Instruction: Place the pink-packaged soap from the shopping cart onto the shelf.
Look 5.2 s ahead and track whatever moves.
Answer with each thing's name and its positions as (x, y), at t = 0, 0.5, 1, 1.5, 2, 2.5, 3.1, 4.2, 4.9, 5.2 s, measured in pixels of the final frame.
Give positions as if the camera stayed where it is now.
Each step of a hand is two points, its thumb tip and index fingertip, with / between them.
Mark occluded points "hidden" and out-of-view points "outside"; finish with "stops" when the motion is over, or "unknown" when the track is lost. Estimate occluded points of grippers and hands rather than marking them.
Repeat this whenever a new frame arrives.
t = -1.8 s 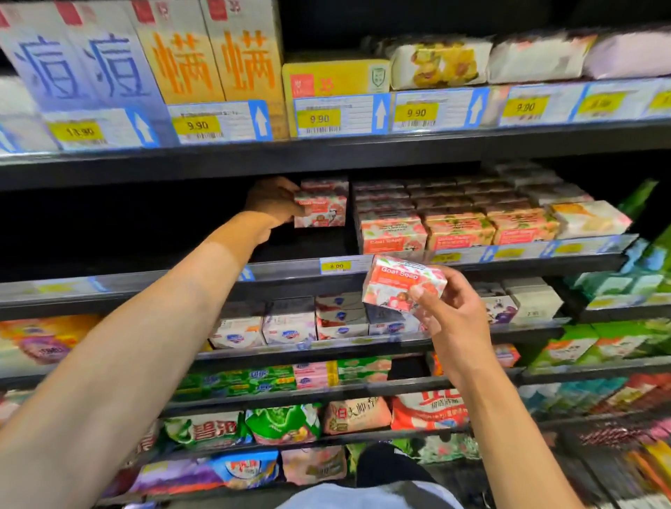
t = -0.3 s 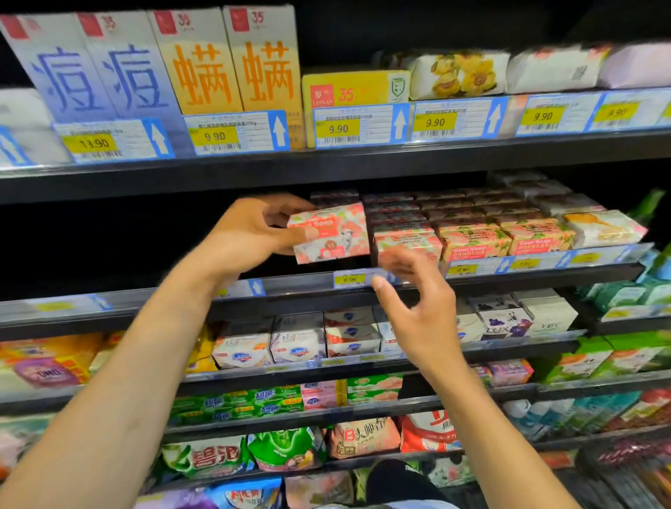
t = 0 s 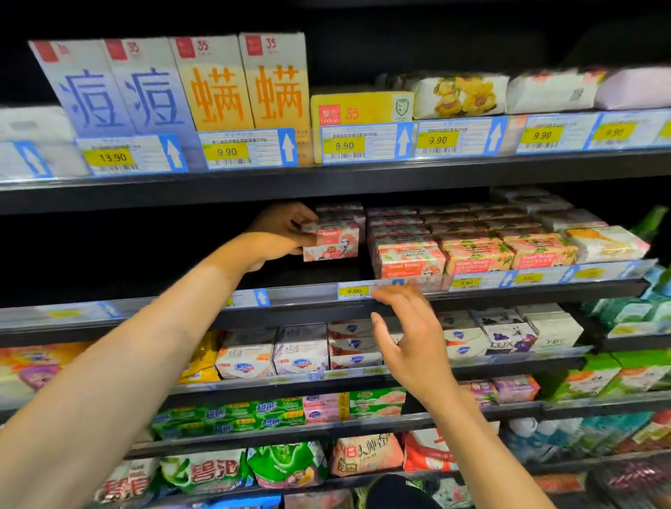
pink Goat Soap box: (331, 240) (342, 239) (343, 237) (345, 230) stops
pink Goat Soap box: hidden hidden hidden hidden hidden outside outside outside (396, 389) (340, 270)
pink Goat Soap box: hidden hidden hidden hidden hidden outside outside outside (558, 409) (493, 373)
left hand: (320, 243)/(319, 221) (330, 238)/(327, 223) (332, 243)/(334, 213) (390, 319)/(393, 282) outside outside outside outside (383, 391)/(376, 367) (323, 275)/(320, 255)
right hand: (376, 314)/(375, 296) (380, 314)/(376, 294) (374, 325)/(372, 302) (451, 375)/(462, 334) outside outside outside outside (571, 416)/(565, 399) (508, 370)/(502, 357)

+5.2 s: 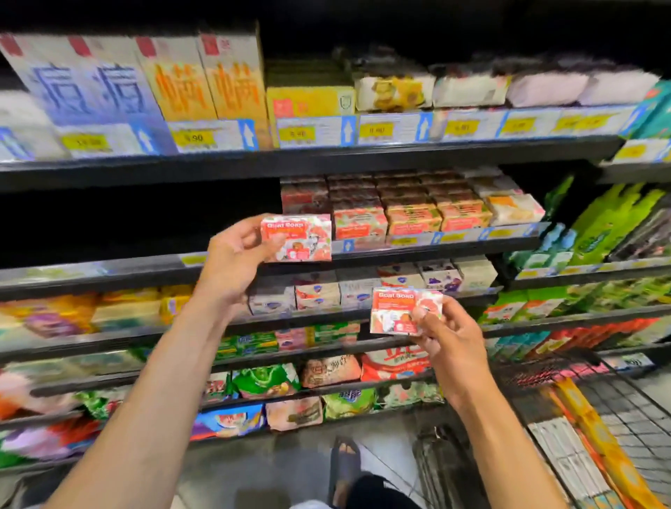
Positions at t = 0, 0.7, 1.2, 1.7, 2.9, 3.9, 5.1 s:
pink Goat Soap box: (297, 238) (303, 209) stops
pink Goat Soap box: (407, 312) (377, 266) (353, 233) (291, 216) (300, 216) stops
left hand: (283, 242)/(281, 224) (286, 222)/(280, 198) (276, 207)/(271, 193) (262, 278)/(257, 238) (300, 325)/(308, 288) outside outside
right hand: (414, 310)/(417, 300) (385, 266)/(385, 257) (364, 237)/(368, 209) (306, 215)/(300, 190) (381, 277)/(381, 247) outside outside

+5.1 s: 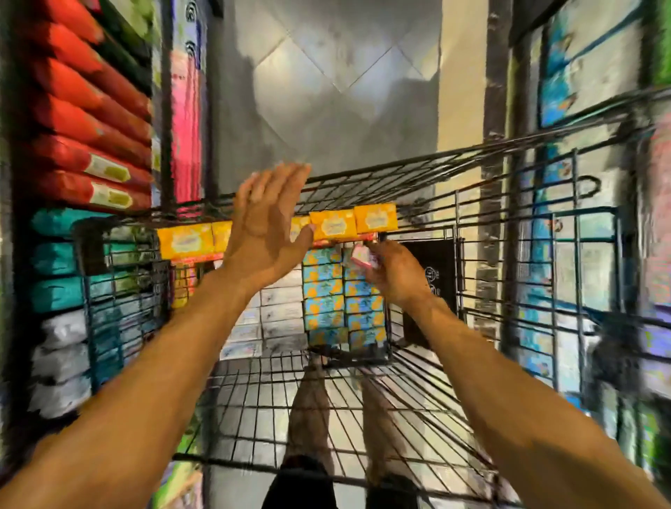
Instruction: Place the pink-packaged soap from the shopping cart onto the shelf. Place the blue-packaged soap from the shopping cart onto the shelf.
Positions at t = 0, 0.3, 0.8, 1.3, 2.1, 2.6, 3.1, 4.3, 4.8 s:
pink Goat Soap box: (364, 257) (368, 314) outside hidden hidden hidden hidden hidden hidden
left hand: (312, 224)/(302, 169) (245, 308)/(222, 236) outside unknown
right hand: (366, 273)/(367, 256) (366, 311)/(367, 293) outside unknown

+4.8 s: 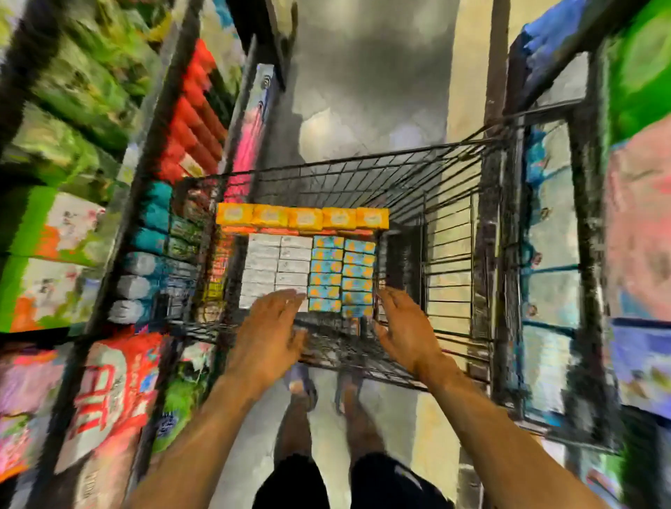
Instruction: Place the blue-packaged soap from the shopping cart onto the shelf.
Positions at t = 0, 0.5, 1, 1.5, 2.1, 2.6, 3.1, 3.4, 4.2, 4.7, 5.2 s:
blue and orange Goat Soap box: (325, 305) (325, 305) (326, 305) (316, 292) (110, 486) outside hidden hidden hidden hidden hidden
blue and orange Goat Soap box: (356, 312) (356, 312) (352, 313) (352, 306) (240, 388) outside outside outside outside outside hidden
left hand: (297, 336)/(300, 301) (319, 314)/(326, 297) (319, 308)/(323, 299) (313, 303)/(312, 287) (102, 483)/(91, 467) outside unknown
right hand: (372, 322)/(379, 289) (355, 329)/(357, 307) (355, 324)/(353, 308) (359, 316)/(363, 303) (237, 411)/(249, 368) outside unknown

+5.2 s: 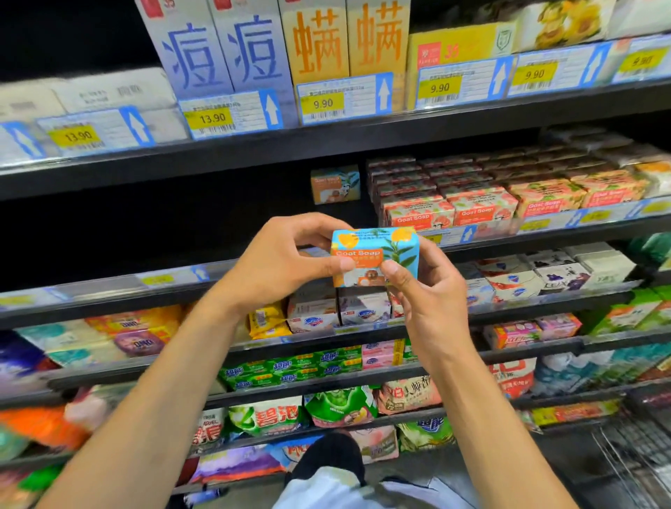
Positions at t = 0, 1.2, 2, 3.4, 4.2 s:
blue and orange Goat Soap box: (374, 256) (338, 197) (343, 184) stops
left hand: (354, 265)/(355, 235) (327, 207)/(318, 171) (336, 229)/(338, 203) outside outside
right hand: (385, 261)/(393, 233) (382, 286)/(384, 258) (433, 316)/(444, 279) outside outside

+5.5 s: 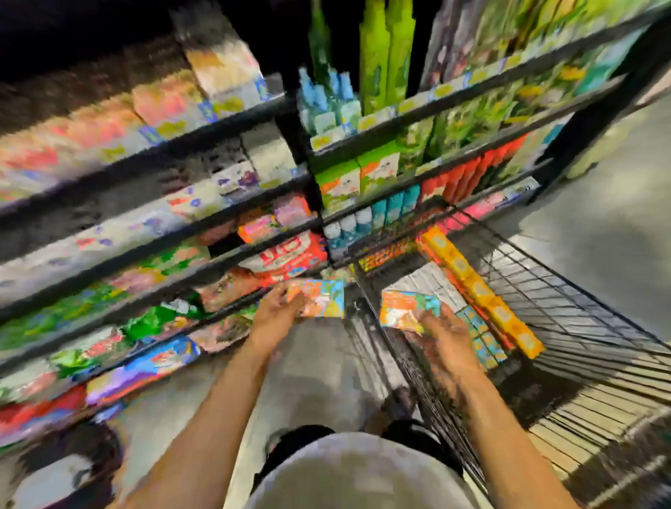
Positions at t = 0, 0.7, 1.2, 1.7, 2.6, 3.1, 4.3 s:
blue and orange Goat Soap box: (317, 298) outside outside outside outside outside outside
blue and orange Goat Soap box: (409, 311) (25, 359) outside outside outside outside outside
left hand: (307, 299)/(308, 292) outside outside outside outside outside outside
right hand: (416, 317)/(415, 309) outside/(59, 334) outside outside outside outside outside

